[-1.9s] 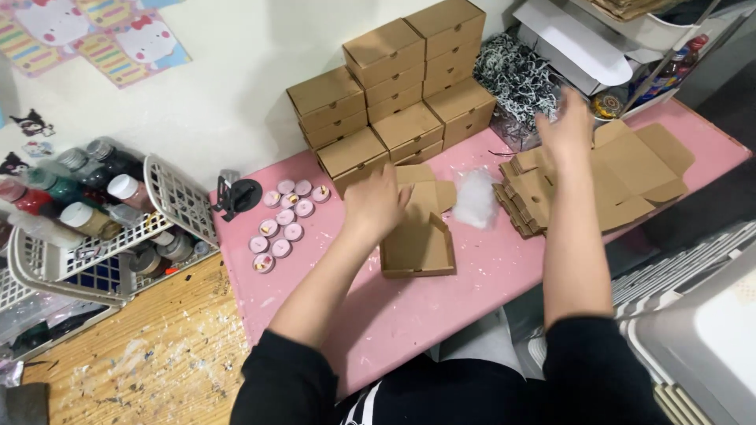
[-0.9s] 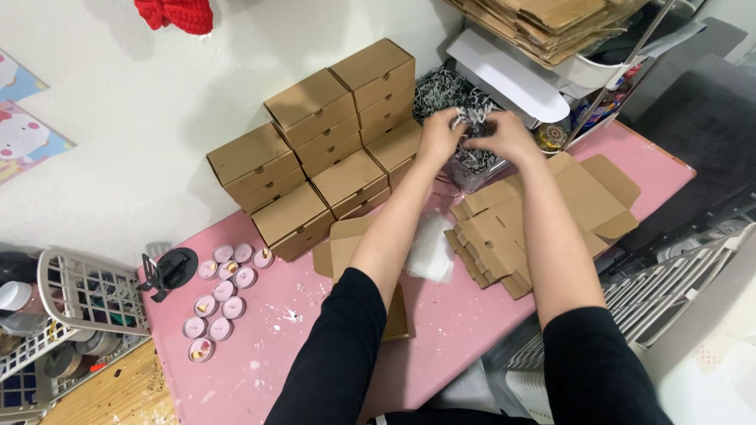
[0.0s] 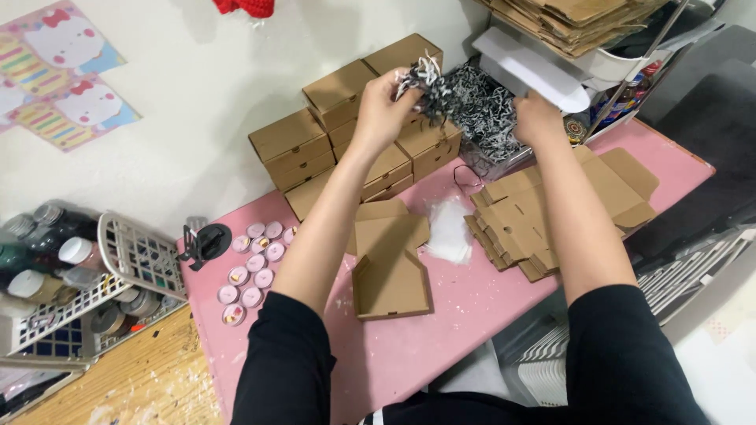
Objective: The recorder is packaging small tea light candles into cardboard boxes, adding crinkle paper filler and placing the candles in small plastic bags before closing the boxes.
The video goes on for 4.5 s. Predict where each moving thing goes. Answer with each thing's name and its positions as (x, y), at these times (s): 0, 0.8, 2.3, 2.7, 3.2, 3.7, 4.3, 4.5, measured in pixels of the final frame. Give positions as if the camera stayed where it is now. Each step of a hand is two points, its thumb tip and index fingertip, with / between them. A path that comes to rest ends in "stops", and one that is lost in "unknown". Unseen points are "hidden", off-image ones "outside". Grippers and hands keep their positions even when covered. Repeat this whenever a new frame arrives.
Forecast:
brown cardboard mailer box: (391, 274) (391, 274) (387, 302) (352, 353) stops
bunch of black and white crinkle paper: (425, 87) (377, 298) (395, 308) (365, 341) stops
small clear plastic bag: hidden hidden (451, 228) (450, 230) (380, 231) (333, 298) (326, 317) (321, 321)
left hand: (418, 89)/(423, 81) (375, 285)/(383, 253) (410, 308)/(400, 297) (387, 274)/(384, 254) (352, 256)/(338, 218) (339, 275)/(325, 245) (344, 294)/(324, 265) (332, 286)/(326, 276)
right hand: (523, 126)/(518, 110) (411, 277)/(402, 253) (450, 259)/(462, 246) (461, 226)/(457, 222) (400, 232)/(396, 230) (345, 286)/(327, 263) (345, 291)/(340, 274) (346, 282)/(347, 270)

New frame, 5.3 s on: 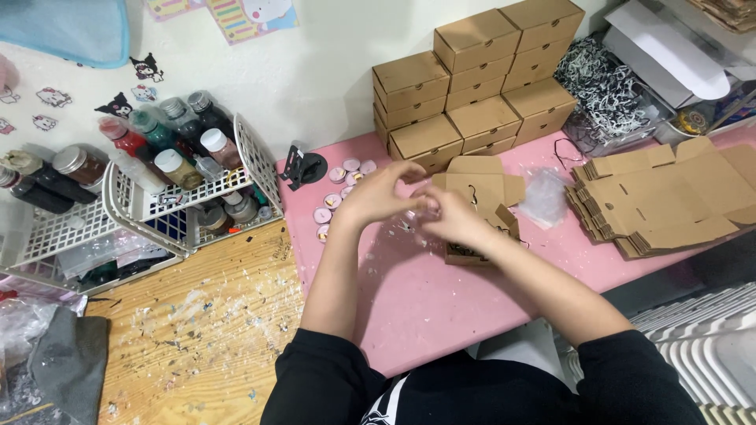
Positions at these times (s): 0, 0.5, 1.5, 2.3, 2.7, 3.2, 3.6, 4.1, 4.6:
small clear plastic bag: (408, 222) (441, 191) (439, 187) (443, 195) (415, 166) (375, 148) (384, 167) (428, 200) (447, 177)
pink tea light candle: (355, 204) (355, 204) (355, 204) hidden hidden (357, 209) (407, 186) (430, 183) (444, 191)
left hand: (427, 202)/(420, 174) (431, 190)/(429, 176) (435, 172)/(433, 169) (437, 189)/(436, 178) (398, 165)/(392, 161) (366, 153)/(366, 146) (383, 170)/(382, 165) (422, 197)/(425, 189) (430, 169)/(428, 159)
right hand: (416, 217)/(415, 204) (454, 172)/(440, 176) (458, 189)/(453, 161) (454, 195)/(453, 178) (453, 200)/(456, 193) (358, 220)/(361, 199) (418, 204)/(406, 175) (452, 194)/(422, 172) (466, 203)/(462, 201)

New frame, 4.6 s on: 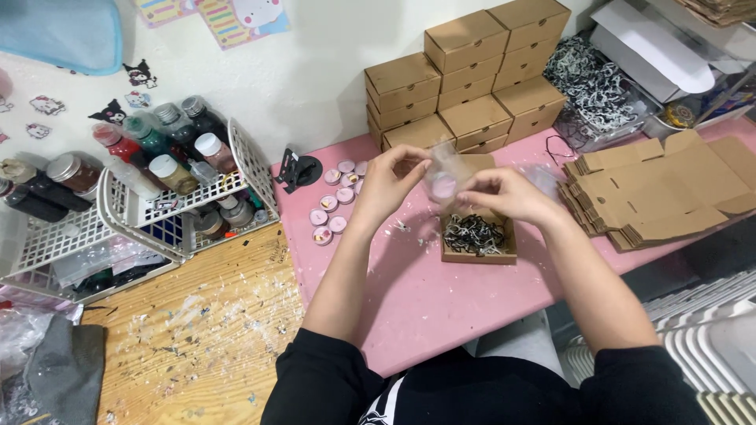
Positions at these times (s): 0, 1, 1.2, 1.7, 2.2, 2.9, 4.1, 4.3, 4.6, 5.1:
brown cardboard mailer box: (478, 233) (478, 233) (479, 221) (484, 216) (478, 209) (464, 210) (457, 214) (457, 215) (442, 167) (397, 57)
bunch of black and white crinkle paper: (475, 234) (475, 234) (475, 234) (481, 213) (478, 204) (458, 209) hidden hidden hidden hidden
small clear plastic bag: (444, 175) (462, 238) (462, 240) (470, 240) (464, 229) (451, 223) hidden hidden hidden hidden
pink tea light candle: (443, 188) (462, 235) (464, 238) (469, 238) (465, 226) (453, 220) hidden hidden hidden hidden
left hand: (428, 167)/(425, 157) (445, 239)/(423, 206) (454, 264)/(430, 202) (459, 267)/(446, 205) (458, 253)/(423, 193) (453, 245)/(418, 189) (446, 248)/(436, 206) (444, 248)/(433, 206) (435, 201)/(414, 159) (393, 90)/(354, 62)
right hand: (464, 199)/(460, 198) (480, 235)/(488, 218) (486, 228)/(497, 208) (499, 219)/(498, 212) (492, 212)/(533, 179) (467, 224)/(497, 191) (475, 226)/(478, 207) (465, 239)/(474, 209) (472, 199)/(475, 170) (518, 29)/(540, 5)

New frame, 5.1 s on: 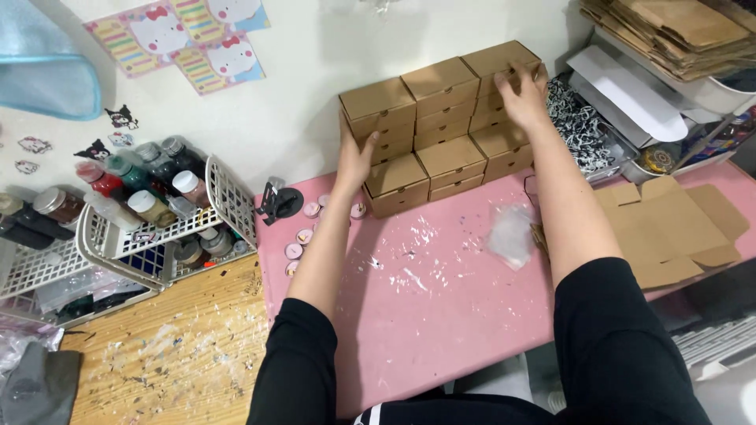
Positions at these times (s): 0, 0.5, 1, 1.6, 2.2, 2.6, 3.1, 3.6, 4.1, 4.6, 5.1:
brown cardboard mailer box: (656, 230) (656, 230) (650, 228) (602, 201) (418, 195) (441, 245) (456, 254) (444, 235) (441, 233) (441, 236) (448, 267)
left hand: (377, 133)/(339, 106) (378, 127)/(323, 116) (535, 223)/(542, 213) (558, 230)/(562, 202) (388, 229)/(382, 206) (411, 256)/(396, 211) (405, 332)/(419, 223) (414, 254)/(395, 213) (424, 255)/(414, 230) (421, 261)/(414, 237) (421, 261)/(407, 240)
right hand: (500, 77)/(521, 54) (530, 80)/(569, 41) (558, 224)/(565, 219) (594, 223)/(596, 218) (513, 257)/(517, 209) (489, 275)/(494, 209) (479, 274)/(497, 224) (455, 268)/(488, 216) (454, 249)/(464, 232) (463, 260)/(474, 237) (500, 254)/(509, 257)

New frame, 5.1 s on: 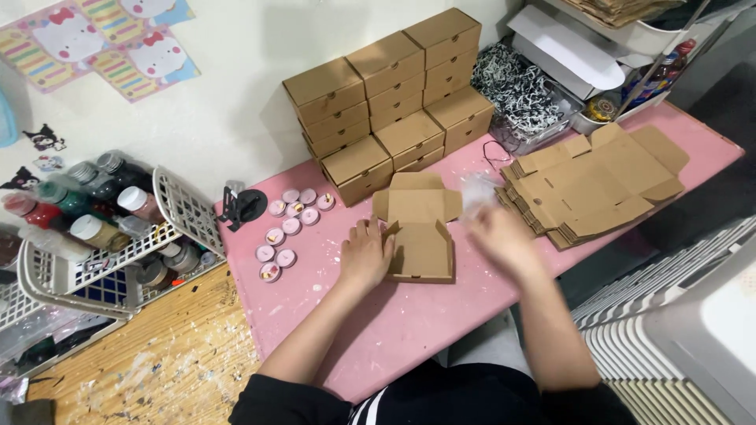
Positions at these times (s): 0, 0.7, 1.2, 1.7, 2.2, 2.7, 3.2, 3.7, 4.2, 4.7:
bunch of black and white crinkle paper: hidden hidden (535, 77) (490, 45) (429, 191) (417, 252) (416, 260) (420, 260) (414, 257) (431, 255)
left hand: (392, 240)/(375, 221) (513, 112)/(501, 97) (521, 89)/(526, 69) (489, 49)/(493, 39) (419, 199)/(424, 181) (398, 271)/(413, 233) (400, 250)/(402, 233) (393, 258)/(400, 250) (389, 244)/(385, 244) (423, 267)/(413, 260)
right hand: (467, 219)/(476, 221) (520, 126)/(517, 110) (538, 88)/(552, 50) (554, 108)/(540, 95) (446, 209)/(437, 191) (441, 264)/(431, 244) (435, 268)/(438, 258) (432, 259)/(418, 255) (428, 265)/(420, 258) (479, 216)/(486, 190)

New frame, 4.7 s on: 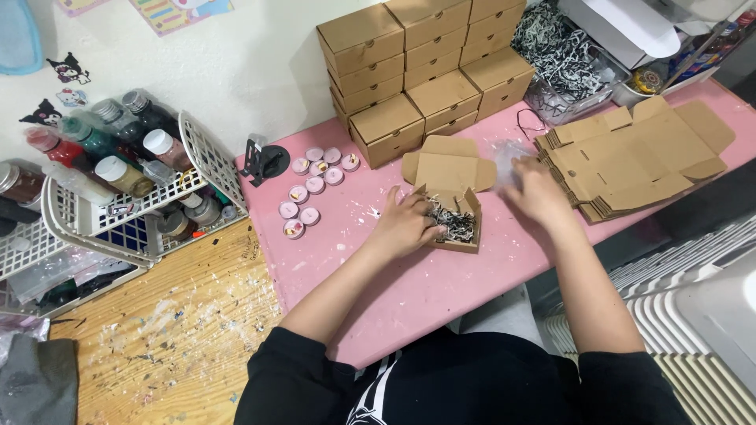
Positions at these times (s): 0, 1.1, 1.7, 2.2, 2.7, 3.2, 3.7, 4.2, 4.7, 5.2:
small clear plastic bag: (510, 165) (518, 164) (430, 183) (423, 216) (420, 206) (387, 162) (331, 150) (325, 151) (381, 185) (405, 159)
pink tea light candle: (333, 176) (333, 176) (333, 176) (333, 176) (333, 179) (333, 182) (332, 185) (354, 181) (377, 166) (406, 172)
left hand: (442, 234)/(432, 227) (442, 221)/(439, 194) (406, 190)/(407, 194) (406, 220)/(404, 210) (403, 193)/(398, 182) (368, 165)/(363, 162) (316, 155)/(309, 148) (321, 160)/(317, 153) (375, 188)/(372, 180) (380, 149)/(378, 144)
right hand: (502, 187)/(513, 160) (536, 168)/(560, 146) (480, 177)/(460, 157) (416, 227)/(411, 202) (421, 199)/(419, 175) (423, 190)/(424, 179) (334, 202)/(338, 179) (363, 201)/(349, 172) (392, 168)/(363, 160) (436, 197)/(429, 178)

